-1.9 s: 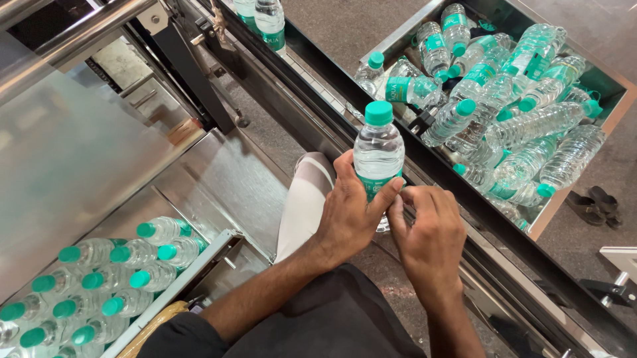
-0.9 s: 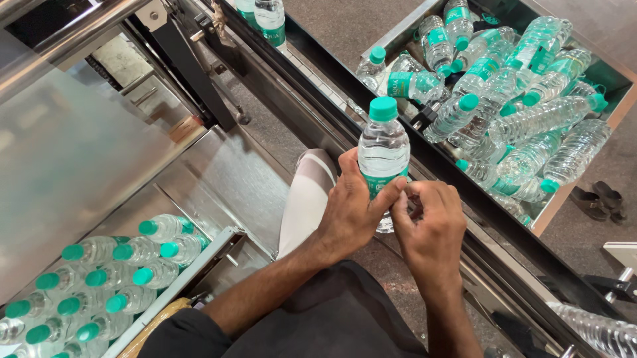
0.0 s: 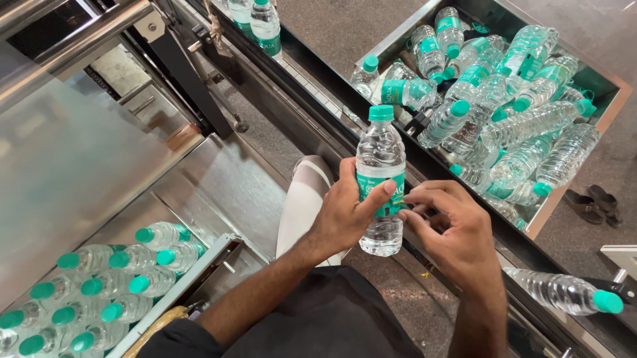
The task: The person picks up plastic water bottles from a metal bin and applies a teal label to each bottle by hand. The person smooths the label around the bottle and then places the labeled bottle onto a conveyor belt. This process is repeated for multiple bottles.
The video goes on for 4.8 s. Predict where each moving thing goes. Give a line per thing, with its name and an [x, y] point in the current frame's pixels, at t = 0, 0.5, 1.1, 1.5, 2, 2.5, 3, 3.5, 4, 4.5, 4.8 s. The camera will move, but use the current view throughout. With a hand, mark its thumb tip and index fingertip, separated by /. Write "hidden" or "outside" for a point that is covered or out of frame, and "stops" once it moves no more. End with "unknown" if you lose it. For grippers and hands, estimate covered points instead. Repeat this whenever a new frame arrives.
water bottle with teal label: [380, 179] [383, 185] [369, 179] [378, 184] [384, 189] stops
left hand: [390, 184]/[367, 167] [391, 183]/[374, 174] [376, 170]/[365, 170] [378, 170]/[389, 171] [382, 171]/[396, 176] [387, 179]/[396, 178] [393, 181]/[386, 186] [389, 180]/[384, 180] stops
right hand: [402, 214]/[406, 197] [396, 219]/[403, 213] [405, 215]/[413, 211] [413, 214]/[417, 207] [401, 221]/[406, 209] [398, 222]/[399, 212] [398, 218]/[394, 210] [400, 217]/[396, 205] [402, 219]/[399, 211] [393, 215]/[392, 211] [393, 214]/[393, 211]

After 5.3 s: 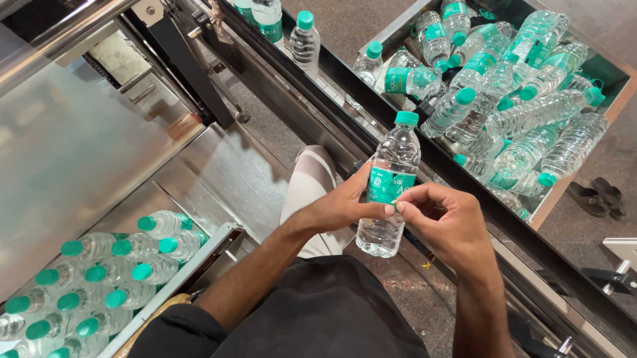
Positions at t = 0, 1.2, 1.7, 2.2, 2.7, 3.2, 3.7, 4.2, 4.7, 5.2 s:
water bottle with teal label: [390, 185] [386, 186] [386, 187] [387, 188] [387, 191] [387, 195] [388, 199] [388, 202] [395, 209] [398, 213]
left hand: [392, 211]/[395, 164] [378, 209]/[389, 168] [370, 211]/[392, 173] [385, 207]/[396, 178] [378, 204]/[403, 189] [386, 209]/[397, 191] [380, 189]/[404, 186] [371, 177]/[401, 191] [390, 210]/[396, 191] [394, 238]/[396, 189]
right hand: [401, 208]/[399, 202] [422, 206]/[413, 208] [406, 219]/[405, 218] [405, 219]/[406, 221] [407, 220]/[411, 221] [401, 220]/[409, 221] [406, 220]/[410, 223] [411, 218]/[408, 224] [400, 212]/[441, 176] [402, 211]/[437, 180]

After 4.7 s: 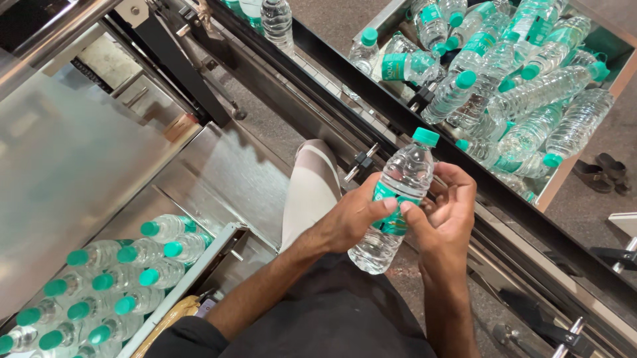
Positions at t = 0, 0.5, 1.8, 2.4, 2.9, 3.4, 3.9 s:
water bottle with teal label: [396, 201] [398, 204] [398, 211] [394, 211] [396, 211] [393, 215] [374, 117]
left hand: [391, 202]/[397, 182] [396, 230]/[397, 181] [395, 232]/[393, 192] [399, 226]/[403, 196] [393, 214]/[410, 196] [371, 188]/[405, 204] [279, 171]/[326, 170]
right hand: [402, 204]/[442, 165] [403, 203]/[438, 169] [408, 198]/[432, 172] [400, 200]/[419, 160] [399, 188]/[420, 159] [426, 175]/[407, 161] [401, 102]/[419, 81]

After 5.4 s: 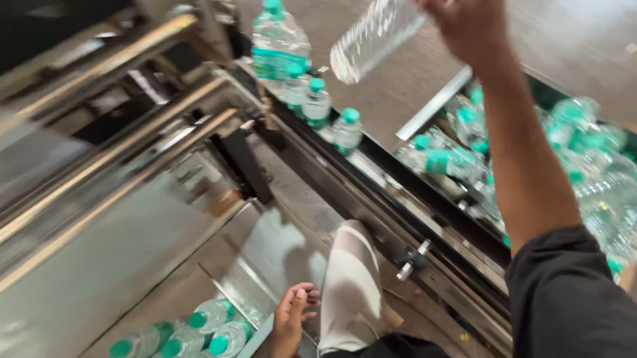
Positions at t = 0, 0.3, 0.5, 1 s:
unlabeled clear water bottle: [378, 37] [454, 101] [496, 137] [471, 168]
left hand: [298, 291]/[308, 286] [309, 282]/[320, 280] [333, 277]/[343, 277] [339, 282]/[348, 283]

